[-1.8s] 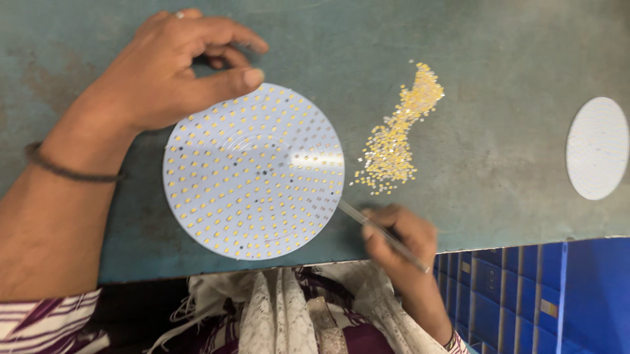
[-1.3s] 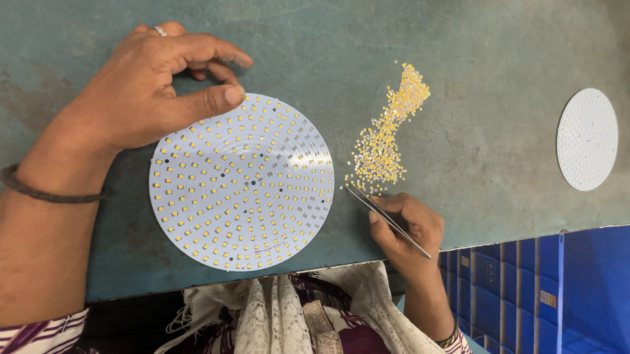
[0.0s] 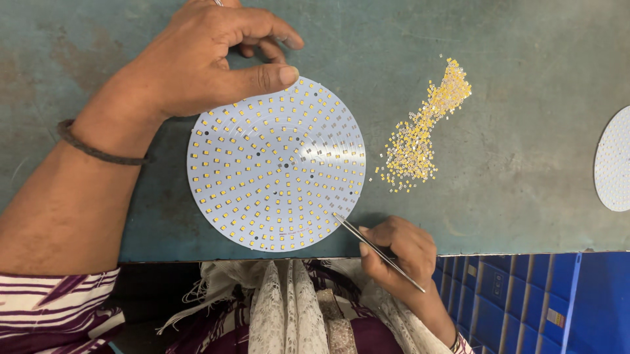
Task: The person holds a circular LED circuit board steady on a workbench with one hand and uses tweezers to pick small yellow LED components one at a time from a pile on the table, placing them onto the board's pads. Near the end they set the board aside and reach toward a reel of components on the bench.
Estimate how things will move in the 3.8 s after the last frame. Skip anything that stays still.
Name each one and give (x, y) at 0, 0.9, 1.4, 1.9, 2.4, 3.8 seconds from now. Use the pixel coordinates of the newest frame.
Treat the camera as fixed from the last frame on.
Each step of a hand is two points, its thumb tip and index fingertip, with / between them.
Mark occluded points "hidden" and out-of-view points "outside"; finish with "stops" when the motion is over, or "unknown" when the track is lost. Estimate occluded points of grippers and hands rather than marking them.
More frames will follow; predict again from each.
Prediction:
metal tweezers: (379, 253) (408, 225) (377, 245) (416, 226) (412, 225) (407, 217)
left hand: (293, 85)/(291, 45) (281, 91)/(283, 48) (291, 88)/(290, 46) (285, 90)/(286, 48) stops
right hand: (360, 240)/(374, 239) (393, 210)/(404, 208) (356, 233)/(370, 232) (397, 212)/(405, 210) (399, 210)/(406, 209) (390, 205)/(401, 205)

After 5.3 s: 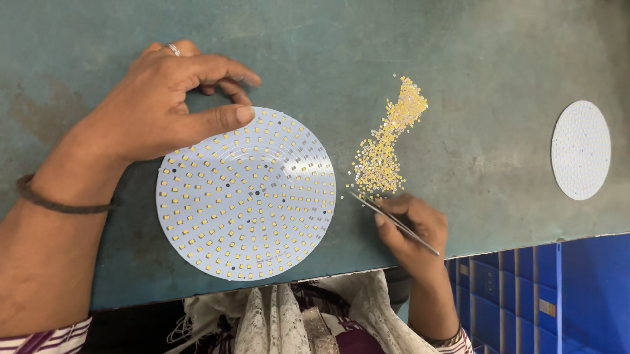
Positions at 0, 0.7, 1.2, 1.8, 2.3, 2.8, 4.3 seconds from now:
metal tweezers: (395, 223) (374, 269) (374, 266) (400, 244) (401, 252) (371, 264) (370, 236)
right hand: (375, 215)/(383, 209) (356, 258)/(367, 258) (358, 254)/(369, 250) (385, 233)/(396, 232) (380, 240)/(389, 239) (353, 258)/(364, 252) (352, 236)/(360, 229)

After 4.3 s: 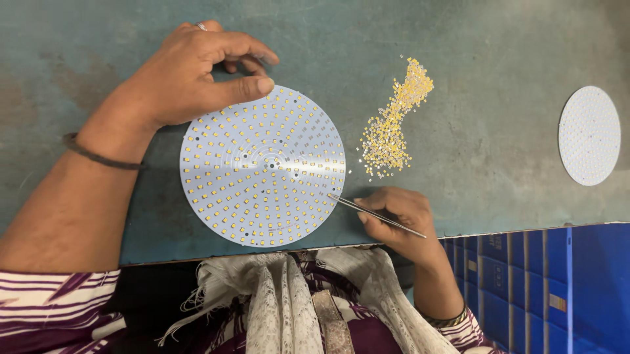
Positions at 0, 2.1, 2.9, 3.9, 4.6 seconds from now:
round white LED circuit board with yellow chips: (263, 165) (260, 150) (257, 163) (262, 185) (271, 178)
metal tweezers: (377, 215) (387, 168) (418, 190) (401, 230) (369, 244)
left hand: (271, 93)/(269, 61) (246, 51)/(226, 57) (259, 67)/(260, 48) (273, 98)/(273, 69) (284, 86)/(284, 69)
right hand: (359, 215)/(368, 208) (372, 162)/(371, 156) (402, 176)/(408, 173) (384, 220)/(396, 220) (348, 233)/(364, 234)

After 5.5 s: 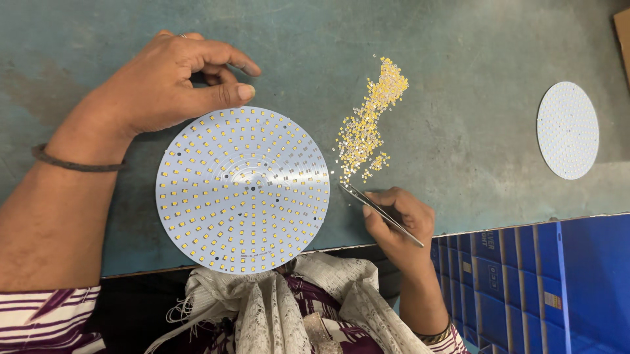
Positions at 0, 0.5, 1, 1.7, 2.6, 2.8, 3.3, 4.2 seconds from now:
metal tweezers: (382, 215) (379, 221) (379, 217) (376, 229) (388, 209) (384, 209) (385, 213) (371, 254)
right hand: (367, 206)/(375, 201) (363, 214)/(372, 211) (362, 211)/(372, 207) (354, 222)/(364, 219) (369, 203)/(377, 198) (365, 204)/(374, 198) (365, 207)/(374, 201) (349, 246)/(364, 245)

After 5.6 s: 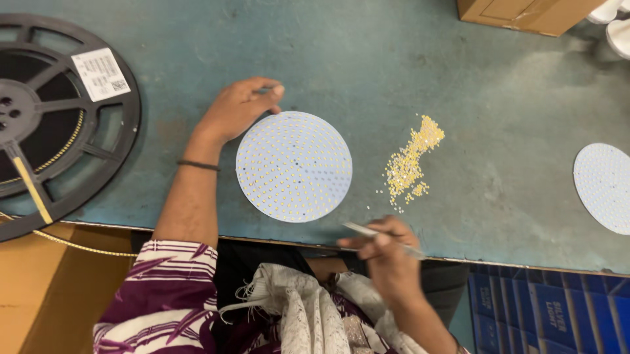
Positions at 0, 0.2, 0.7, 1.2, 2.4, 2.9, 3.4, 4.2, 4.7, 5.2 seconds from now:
round white LED circuit board with yellow chips: (294, 166) (302, 181) (295, 186) (295, 186) (303, 207) (313, 207) (307, 213) (302, 214) (310, 210) (304, 213)
metal tweezers: (384, 239) (437, 252) (420, 171) (433, 217) (421, 259) (364, 248) (400, 249) (408, 230) (372, 253) (391, 261)
pile of small yellow LED chips: (411, 159) (411, 159) (421, 144) (409, 160) stops
left hand: (282, 91)/(280, 87) (301, 112)/(300, 101) (269, 113)/(277, 105) (267, 93)/(271, 84) (308, 140)/(310, 123) (320, 140)/(319, 125) (312, 149)/(316, 129) (307, 152)/(314, 131) (315, 147)/(318, 128) (308, 152)/(316, 130)
right hand: (380, 235)/(374, 232) (429, 247)/(423, 245) (414, 171)/(413, 171) (428, 211)/(425, 208) (405, 246)/(414, 248) (349, 239)/(358, 237) (376, 229)/(384, 225) (394, 219)/(402, 215) (355, 246)/(362, 240) (365, 245)/(373, 240)

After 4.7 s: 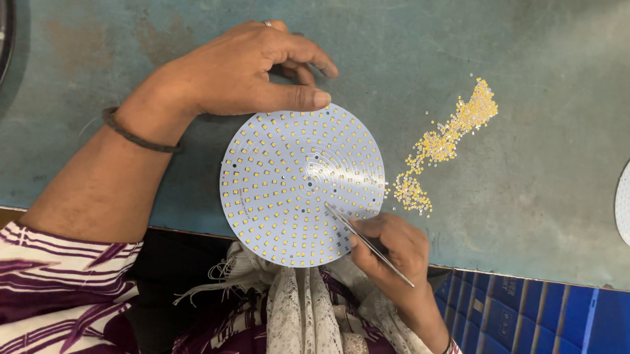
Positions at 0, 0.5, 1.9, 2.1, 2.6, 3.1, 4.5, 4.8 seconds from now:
round white LED circuit board with yellow chips: (302, 184) (295, 185) (290, 187) (291, 187) (290, 185) (300, 184) (290, 187) (291, 187)
metal tweezers: (370, 246) (391, 258) (425, 240) (423, 238) (426, 237) (390, 249) (426, 232) (425, 230)
left hand: (322, 109)/(328, 74) (311, 113)/(324, 76) (308, 117)/(319, 81) (309, 118)/(319, 82) (308, 117)/(319, 80) (317, 113)/(325, 77) (307, 118)/(321, 80) (307, 117)/(322, 79)
right hand: (351, 235)/(361, 228) (364, 234)/(374, 229) (408, 224)/(417, 222) (405, 219)/(414, 216) (404, 217)/(414, 215) (369, 237)/(380, 236) (405, 219)/(414, 211) (407, 219)/(414, 212)

